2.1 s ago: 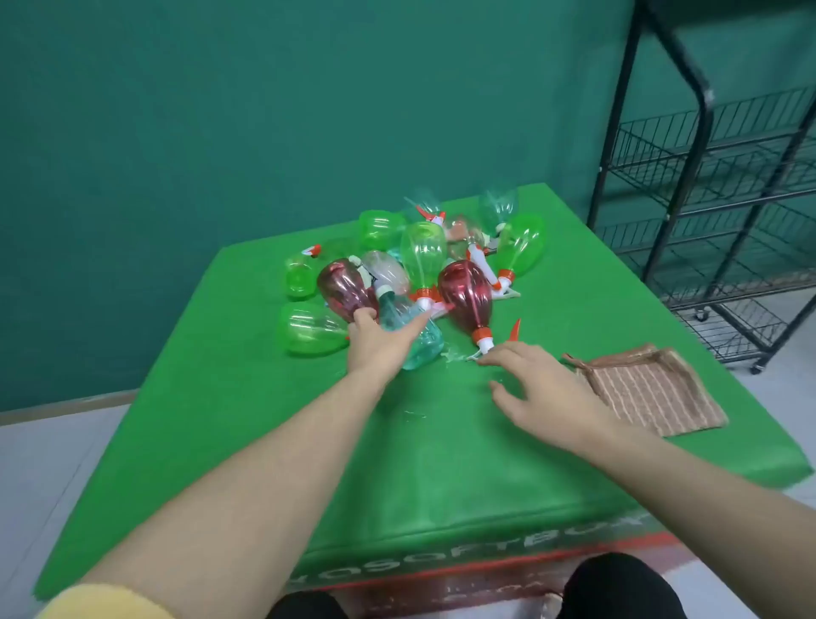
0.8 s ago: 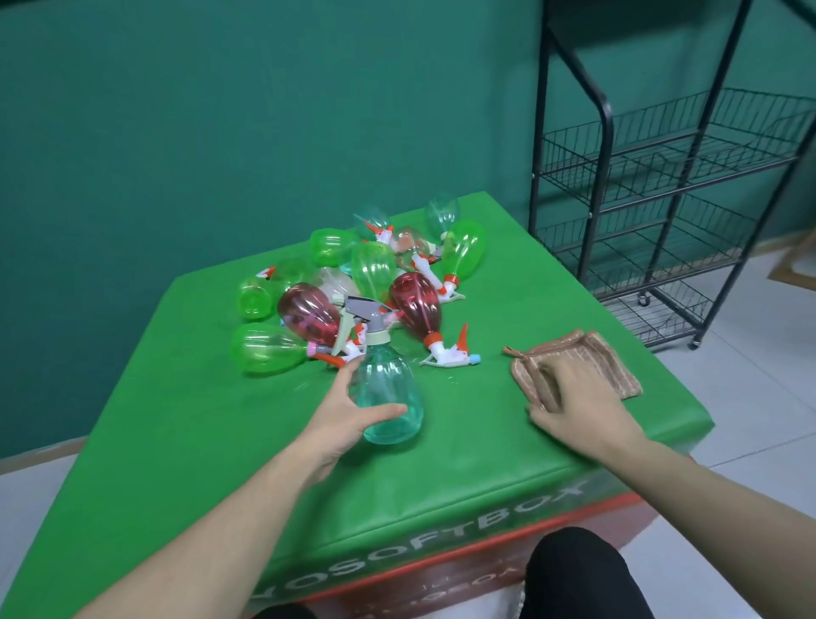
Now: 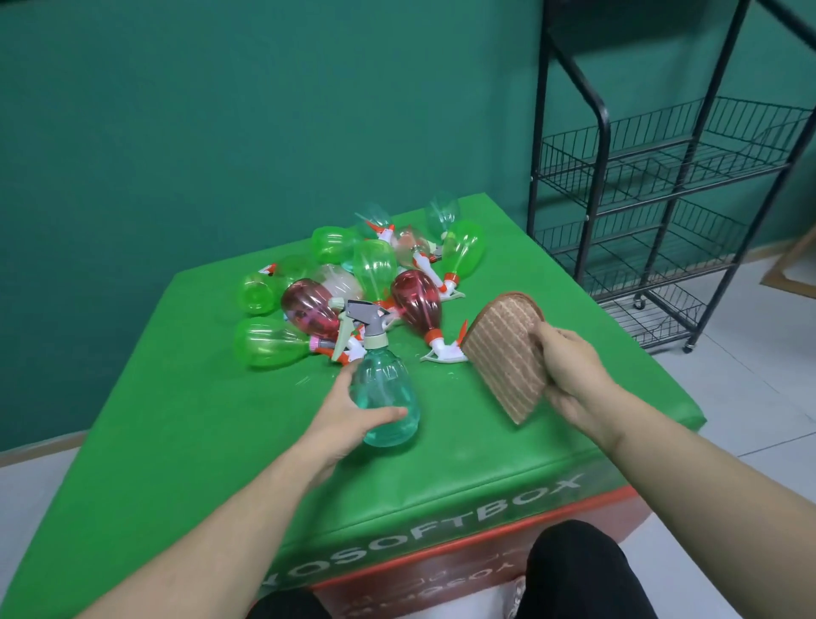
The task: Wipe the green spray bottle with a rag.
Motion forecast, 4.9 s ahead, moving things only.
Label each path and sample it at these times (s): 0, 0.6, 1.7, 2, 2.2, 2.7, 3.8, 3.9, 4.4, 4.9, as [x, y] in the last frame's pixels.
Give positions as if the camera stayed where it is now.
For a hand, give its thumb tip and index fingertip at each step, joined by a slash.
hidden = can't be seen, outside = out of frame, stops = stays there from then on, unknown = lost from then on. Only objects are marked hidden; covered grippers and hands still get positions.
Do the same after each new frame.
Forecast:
teal-green spray bottle with grey trigger: [381, 383] [328, 393] [363, 390] [364, 385] [372, 385] [373, 382] [351, 397] [357, 400] [362, 401] [369, 407]
brown striped rag: [507, 354] [400, 361] [395, 349] [409, 358] [410, 351] [419, 352] [439, 348] [427, 341] [411, 380] [395, 367]
left hand: [411, 408]/[364, 351] [358, 432]/[314, 373] [388, 420]/[348, 372] [393, 412]/[348, 378] [393, 416]/[354, 375] [397, 410]/[353, 372] [365, 425]/[332, 368] [371, 426]/[341, 367] [375, 429]/[349, 370] [383, 433]/[360, 372]
right hand: [526, 333]/[517, 338] [409, 345]/[407, 341] [414, 329]/[385, 327] [431, 332]/[405, 327] [427, 325]/[399, 323] [441, 329]/[411, 322] [447, 340]/[441, 324] [436, 333]/[430, 321] [411, 367]/[421, 395] [394, 355]/[413, 385]

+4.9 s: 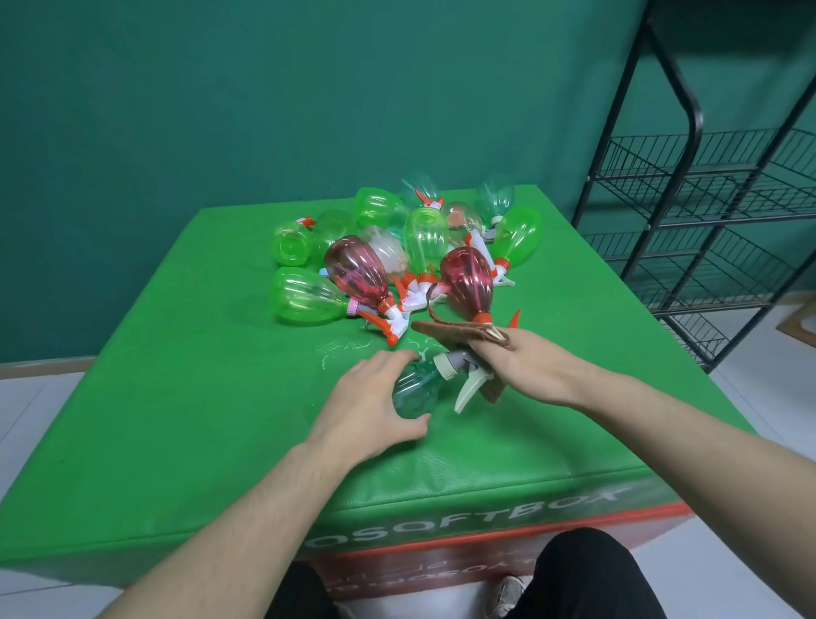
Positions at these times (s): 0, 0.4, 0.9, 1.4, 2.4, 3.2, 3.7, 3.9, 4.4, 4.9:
teal-green spray bottle with grey trigger: [421, 382] [419, 383] [420, 375] [428, 384] [426, 388] [430, 375] [433, 375] [426, 370] [407, 360] [415, 364]
brown striped rag: [472, 342] [487, 353] [541, 367] [506, 328] [451, 359] [467, 378] [470, 401] [483, 387] [491, 352] [466, 368]
left hand: [433, 412]/[415, 343] [430, 412]/[412, 343] [432, 410]/[413, 341] [449, 428]/[424, 341] [445, 408]/[423, 341] [445, 401]/[412, 339] [450, 396]/[417, 340] [447, 391]/[405, 336] [430, 371]/[387, 325] [432, 390]/[402, 331]
right hand: [467, 329]/[477, 366] [487, 339]/[475, 371] [556, 346]/[534, 361] [521, 312]/[510, 347] [474, 387]/[457, 335] [471, 406]/[462, 382] [480, 446]/[479, 427] [489, 432]/[467, 405] [511, 344]/[487, 346] [485, 351]/[458, 338]

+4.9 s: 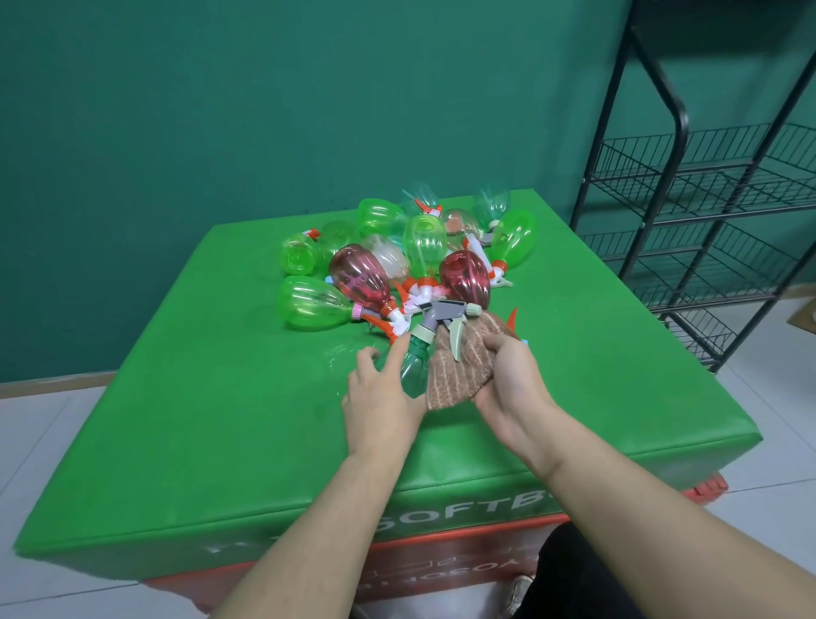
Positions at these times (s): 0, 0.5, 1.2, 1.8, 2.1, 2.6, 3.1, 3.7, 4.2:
teal-green spray bottle with grey trigger: [416, 361] [395, 364] [429, 389] [424, 392] [425, 386] [409, 389] [404, 403] [400, 410] [407, 376]
brown striped rag: [462, 362] [486, 354] [465, 321] [463, 346] [488, 368] [477, 359] [399, 350] [397, 363] [405, 421]
left hand: [432, 385]/[402, 330] [426, 356]/[386, 315] [442, 407]/[421, 352] [439, 391]/[414, 363] [436, 375]/[424, 369] [402, 378]/[421, 385] [395, 375]/[420, 383] [391, 380]/[419, 386] [377, 373]/[432, 402]
right hand: [479, 346]/[453, 335] [504, 335]/[488, 330] [464, 308]/[438, 311] [462, 326]/[444, 342] [504, 341]/[479, 342] [484, 342]/[467, 339] [425, 384]/[391, 346] [410, 389]/[386, 360] [412, 484]/[378, 450]

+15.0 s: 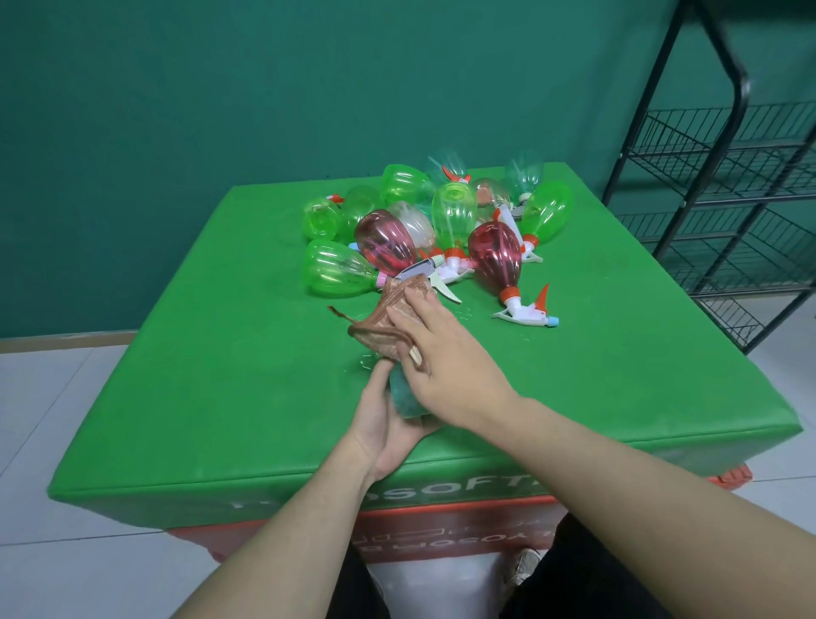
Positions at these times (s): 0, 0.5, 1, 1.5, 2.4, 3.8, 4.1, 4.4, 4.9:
teal-green spray bottle with grey trigger: hidden hidden [401, 360] [395, 374] [402, 382] [558, 290] [619, 266] [660, 248] [668, 247]
brown striped rag: [389, 323] [393, 355] [396, 367] [391, 326] [396, 327] [630, 348] [707, 336] [704, 323] [686, 330]
right hand: [400, 346]/[392, 306] [410, 396]/[399, 345] [419, 411]/[405, 358] [403, 336]/[394, 301] [412, 361]/[403, 314] [661, 324]/[623, 323] [730, 311]/[697, 310] [721, 308]/[695, 303] [702, 316]/[675, 309]

